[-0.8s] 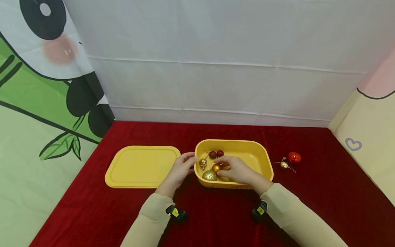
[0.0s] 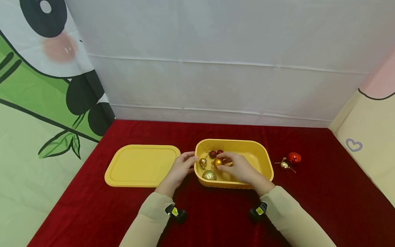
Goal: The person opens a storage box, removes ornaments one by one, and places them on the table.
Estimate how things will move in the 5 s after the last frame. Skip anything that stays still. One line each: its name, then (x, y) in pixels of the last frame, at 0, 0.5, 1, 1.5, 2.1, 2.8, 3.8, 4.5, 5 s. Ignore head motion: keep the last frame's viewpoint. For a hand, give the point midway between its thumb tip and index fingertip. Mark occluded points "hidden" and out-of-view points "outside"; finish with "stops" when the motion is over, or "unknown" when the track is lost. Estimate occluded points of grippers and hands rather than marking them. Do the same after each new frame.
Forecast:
smooth orange-gold ball ornament: (218, 163) (224, 158) (233, 157) (239, 156) (250, 153) (268, 149) (288, 145) (295, 145) (300, 146)
right hand: (211, 162) (218, 157) (227, 156) (233, 155) (244, 152) (262, 148) (283, 144) (290, 143) (294, 144)

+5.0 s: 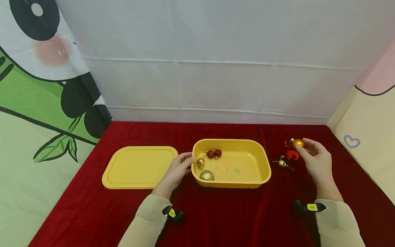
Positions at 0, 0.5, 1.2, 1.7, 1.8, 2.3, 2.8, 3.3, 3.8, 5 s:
smooth orange-gold ball ornament: (298, 144) (302, 147) (304, 154) (302, 158) stops
right hand: (292, 143) (297, 145) (299, 152) (297, 156) (297, 155) (300, 150) (298, 148) (293, 147) (284, 147) (260, 146)

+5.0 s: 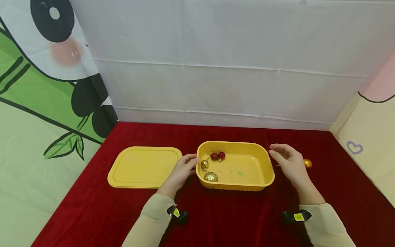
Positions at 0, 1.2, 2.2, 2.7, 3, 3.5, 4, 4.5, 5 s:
large glittery gold ball ornament: (210, 177) (210, 177) (210, 177) (210, 177) (210, 177) (208, 176) (209, 176) (218, 172) (230, 168)
right hand: (264, 148) (246, 151) (226, 161) (215, 166) (209, 169) (202, 174) (202, 174) (213, 169) (226, 165)

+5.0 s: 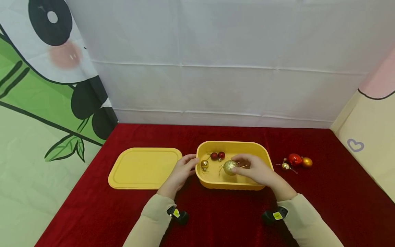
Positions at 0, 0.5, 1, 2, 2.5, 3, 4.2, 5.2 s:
large glittery gold ball ornament: (230, 167) (244, 163) (255, 160) (279, 154) (288, 153) (292, 157) (292, 162) (291, 162)
right hand: (226, 165) (240, 161) (252, 157) (275, 151) (285, 151) (289, 153) (287, 158) (287, 154)

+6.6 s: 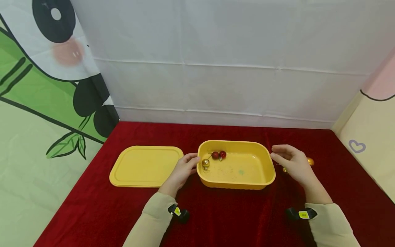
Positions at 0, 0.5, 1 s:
right hand: (265, 151) (254, 151) unknown

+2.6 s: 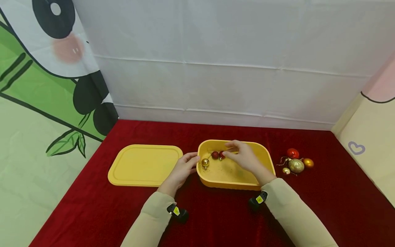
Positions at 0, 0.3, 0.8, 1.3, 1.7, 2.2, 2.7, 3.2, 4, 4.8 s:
small dark red ball ornament: (222, 154) (222, 154) (222, 154) (223, 155) (225, 158) (225, 158) (227, 154) (231, 148) (242, 146) (260, 148)
right hand: (218, 149) (217, 151) (216, 153) (216, 156) (218, 158) (218, 159) (219, 154) (223, 147) (236, 145) (254, 145)

